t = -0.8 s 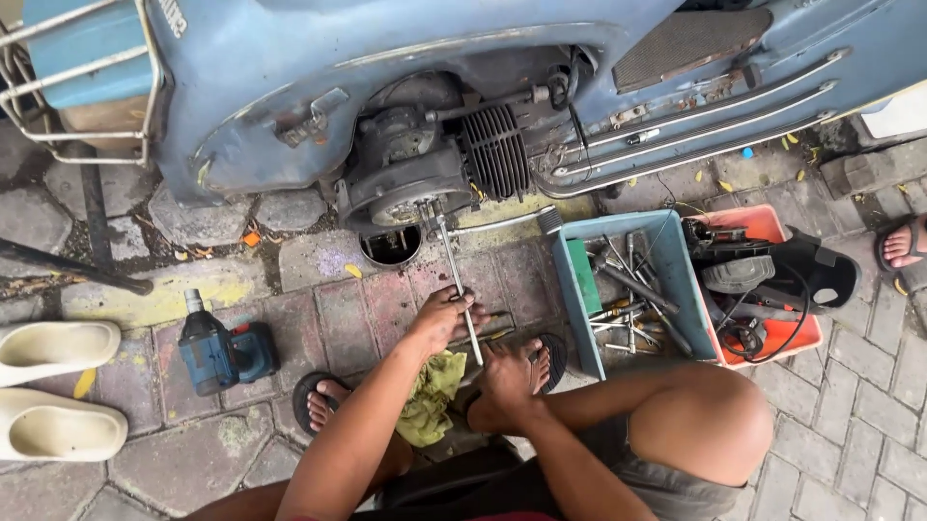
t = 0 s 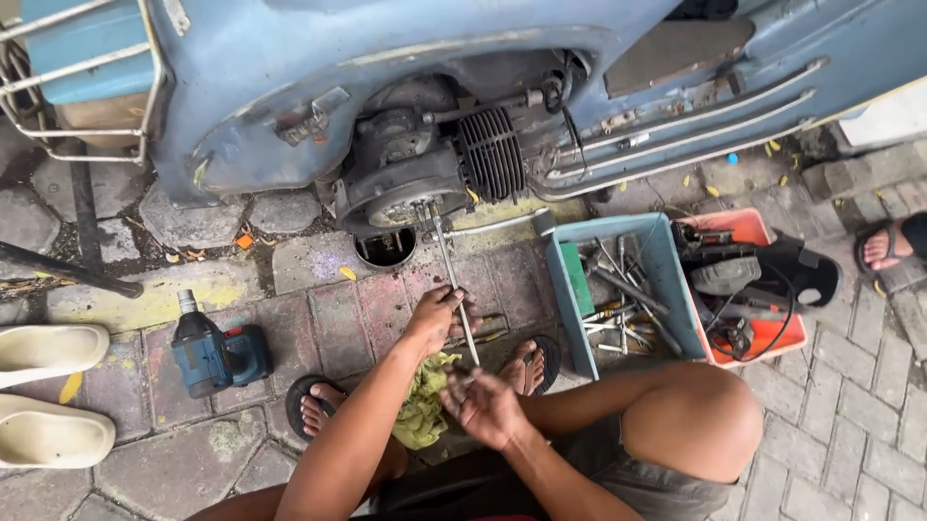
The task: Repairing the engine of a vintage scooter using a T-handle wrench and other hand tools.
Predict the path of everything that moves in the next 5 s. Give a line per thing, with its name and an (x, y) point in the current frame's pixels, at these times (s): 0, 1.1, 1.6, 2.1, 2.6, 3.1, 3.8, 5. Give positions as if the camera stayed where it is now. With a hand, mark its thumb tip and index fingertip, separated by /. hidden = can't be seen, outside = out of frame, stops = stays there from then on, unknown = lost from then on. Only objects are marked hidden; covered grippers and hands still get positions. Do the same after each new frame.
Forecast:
metal T-handle wrench: (459, 300) (456, 294) (456, 297) (453, 297) (454, 299) (462, 307) (440, 386) (434, 367)
left hand: (460, 294)/(468, 292) (467, 303)/(464, 293) (459, 304)/(450, 302) (466, 304)/(451, 304) (458, 284)/(452, 276) (424, 309)/(430, 295) (363, 330)/(372, 338) (422, 330)/(417, 321)
right hand: (469, 369)/(468, 374) (463, 371)/(468, 380) (468, 341)/(481, 349) (446, 347)/(461, 347) (447, 334)/(454, 331) (475, 368)/(477, 360) (439, 392)/(442, 401) (459, 416)/(465, 403)

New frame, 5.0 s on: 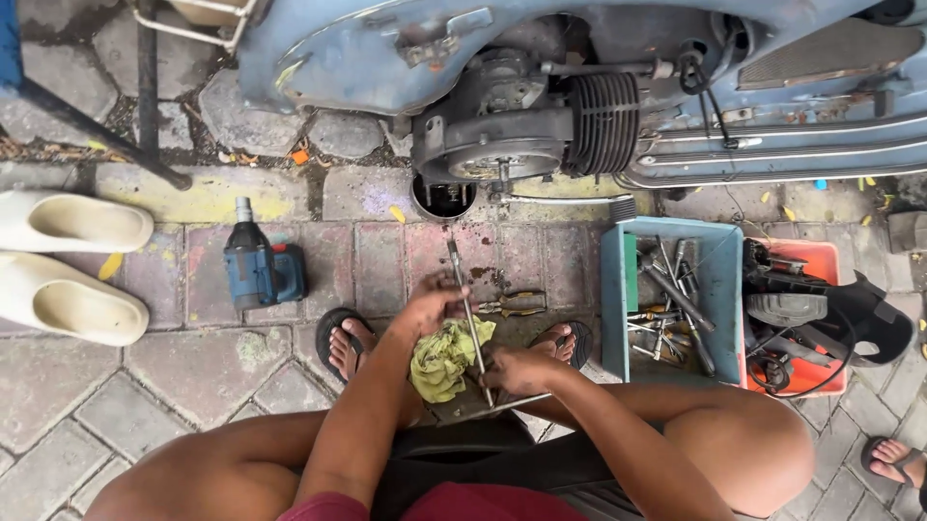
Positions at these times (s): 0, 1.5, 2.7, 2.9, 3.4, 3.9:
metal T-handle wrench: (472, 330) (444, 268) stops
left hand: (468, 291)/(462, 280) (453, 219)/(444, 210) (448, 360)/(436, 354) (450, 360)/(434, 351) (448, 272)/(445, 271) (450, 388)/(434, 376)
right hand: (490, 384)/(495, 373) (438, 337)/(451, 329) (467, 351)/(484, 348) (458, 355)/(473, 348) (457, 355)/(470, 343) (451, 356)/(456, 349)

